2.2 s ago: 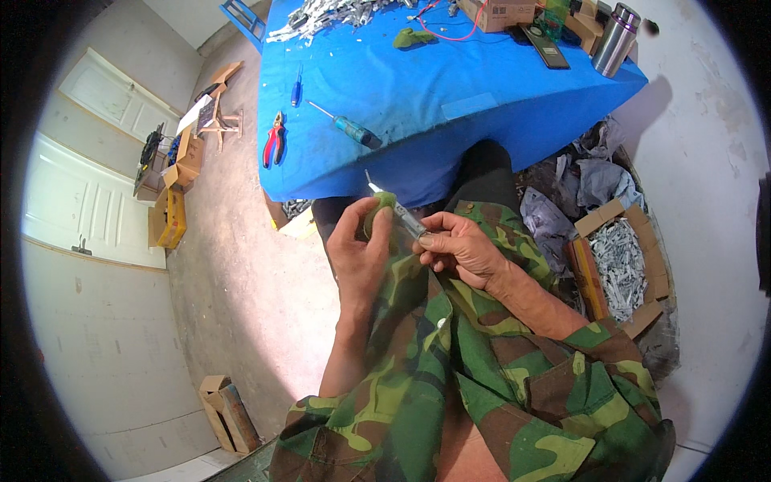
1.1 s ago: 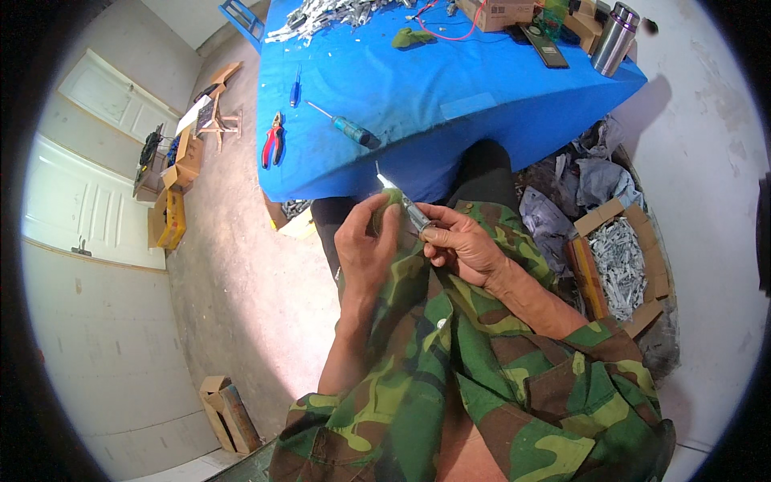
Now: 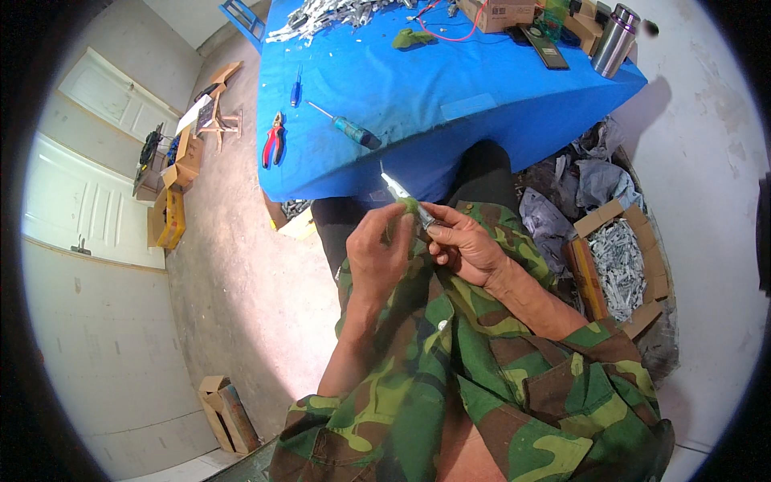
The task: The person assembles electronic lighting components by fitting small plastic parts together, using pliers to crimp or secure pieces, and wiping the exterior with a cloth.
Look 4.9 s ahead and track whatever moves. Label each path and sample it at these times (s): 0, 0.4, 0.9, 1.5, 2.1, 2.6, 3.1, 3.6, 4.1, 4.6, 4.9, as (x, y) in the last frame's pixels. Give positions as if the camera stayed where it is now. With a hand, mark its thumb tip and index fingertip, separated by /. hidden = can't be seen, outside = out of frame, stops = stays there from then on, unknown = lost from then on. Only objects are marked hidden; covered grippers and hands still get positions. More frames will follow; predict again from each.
slim white and silver lighting component: (408, 201) (407, 202) (407, 205) (409, 201) (412, 205) (412, 202) (415, 196) (414, 175) (413, 172) (416, 161) (407, 167)
small green cloth: (405, 211) (414, 218) (388, 202) (412, 215) (405, 212) (409, 213) (418, 210) (406, 191) (404, 184) (399, 176) (395, 175)
left hand: (405, 217)/(401, 205) (413, 228)/(409, 215) (390, 207)/(385, 196) (411, 225)/(406, 212) (407, 219)/(402, 206) (410, 219)/(405, 208) (420, 215)/(416, 203) (410, 199)/(404, 185) (408, 193)/(405, 177) (405, 187)/(401, 170) (398, 184)/(393, 168)
right hand: (431, 229)/(417, 207) (432, 228)/(418, 206) (429, 230)/(414, 209) (433, 226)/(419, 204) (430, 226)/(417, 208) (434, 225)/(421, 205) (438, 220)/(425, 200) (442, 203)/(423, 178) (440, 202)/(421, 174) (441, 191)/(426, 163) (433, 199)/(416, 172)

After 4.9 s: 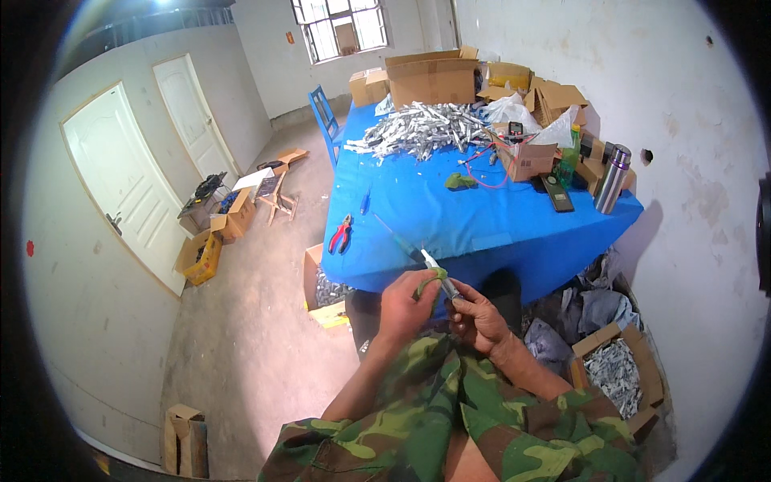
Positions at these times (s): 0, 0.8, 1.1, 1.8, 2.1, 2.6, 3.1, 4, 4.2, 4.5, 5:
slim white and silver lighting component: (441, 276) (436, 284) stops
small green cloth: (434, 277) (423, 275) (437, 289) (422, 280) (434, 291) (428, 284) (441, 296) (433, 288) (447, 301) (430, 287) (436, 291)
left hand: (435, 283)/(434, 272) (424, 282)/(420, 272) (437, 296)/(437, 287) (423, 288)/(420, 279) (436, 298)/(434, 289) (426, 291)/(423, 283) (440, 304)/(440, 294) (433, 295)/(432, 286) (444, 309)/(445, 301) (429, 294)/(428, 285) (435, 297)/(435, 289)

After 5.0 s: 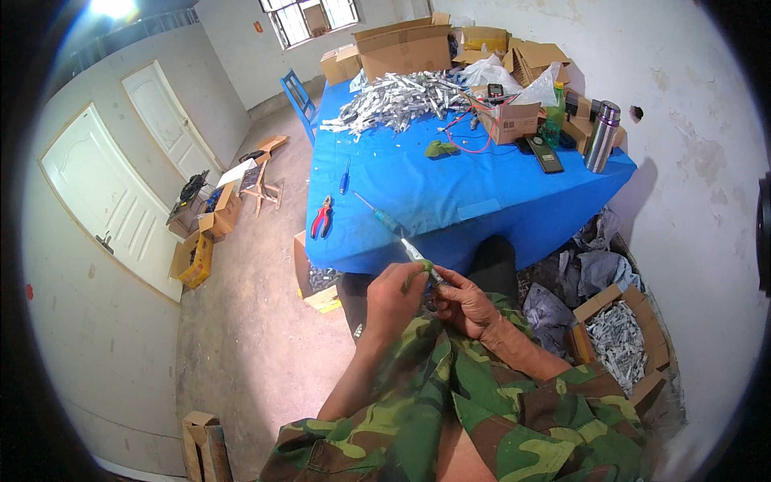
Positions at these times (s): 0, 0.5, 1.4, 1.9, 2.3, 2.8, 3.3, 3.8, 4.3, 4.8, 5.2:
small green cloth: (422, 268) (417, 263) (428, 272) (427, 270) (428, 273) (423, 270) (416, 265) (432, 276) (408, 258) (436, 279) (408, 258)
left hand: (421, 275)/(421, 266) (417, 270)/(415, 261) (424, 280)/(422, 270) (428, 279)/(426, 269) (426, 281)/(425, 272) (423, 277)/(421, 268) (418, 273)/(413, 264) (430, 286)/(430, 276) (409, 266)/(406, 256) (435, 288)/(434, 280) (409, 266)/(406, 258)

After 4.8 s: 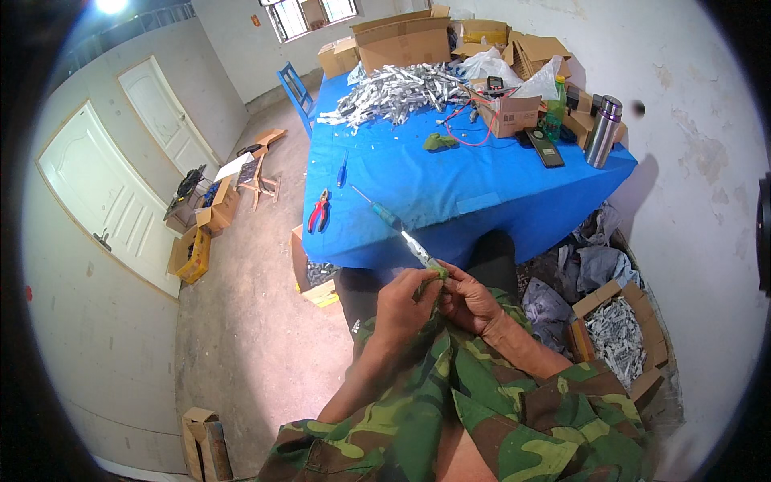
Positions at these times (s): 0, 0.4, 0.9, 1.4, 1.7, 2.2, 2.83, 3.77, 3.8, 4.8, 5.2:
slim white and silver lighting component: (426, 259) (422, 259) (425, 256) (424, 262) (427, 269) (430, 270) (424, 272) stops
small green cloth: (436, 275) (407, 253) (423, 264) (415, 263) (420, 267) (439, 287) (421, 274) (421, 275) (421, 276) (421, 276) (430, 286)
left hand: (434, 283)/(434, 276) (408, 261)/(405, 253) (425, 274)/(420, 264) (413, 269)/(411, 261) (418, 275)/(414, 267) (436, 297)/(434, 286) (423, 283)/(419, 276) (422, 283)/(417, 275) (424, 285)/(419, 277) (420, 284)/(416, 275) (427, 294)/(423, 285)
right hand: (445, 278)/(432, 260) (442, 281)/(429, 262) (445, 280)/(430, 261) (444, 287)/(431, 268) (445, 291)/(432, 272) (448, 292)/(438, 274) (444, 296)/(434, 277) stops

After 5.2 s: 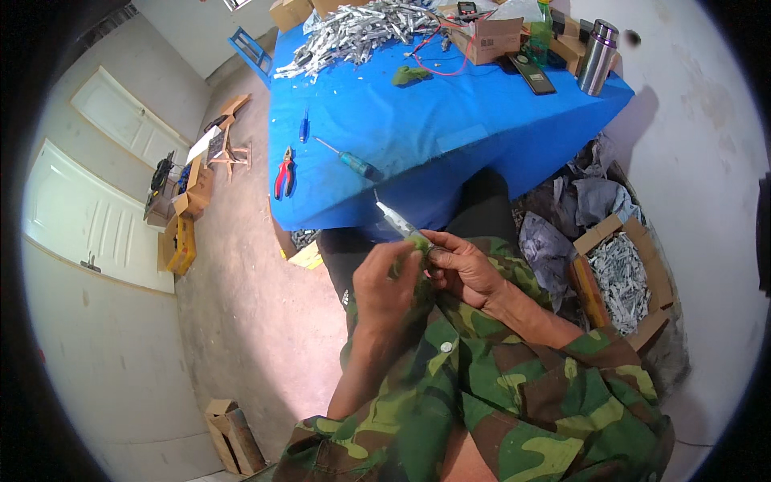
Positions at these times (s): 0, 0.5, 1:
small green cloth: (417, 245) (399, 233) (388, 231)
left hand: (414, 254)/(408, 244) (399, 240)/(394, 231) (388, 240)/(383, 231)

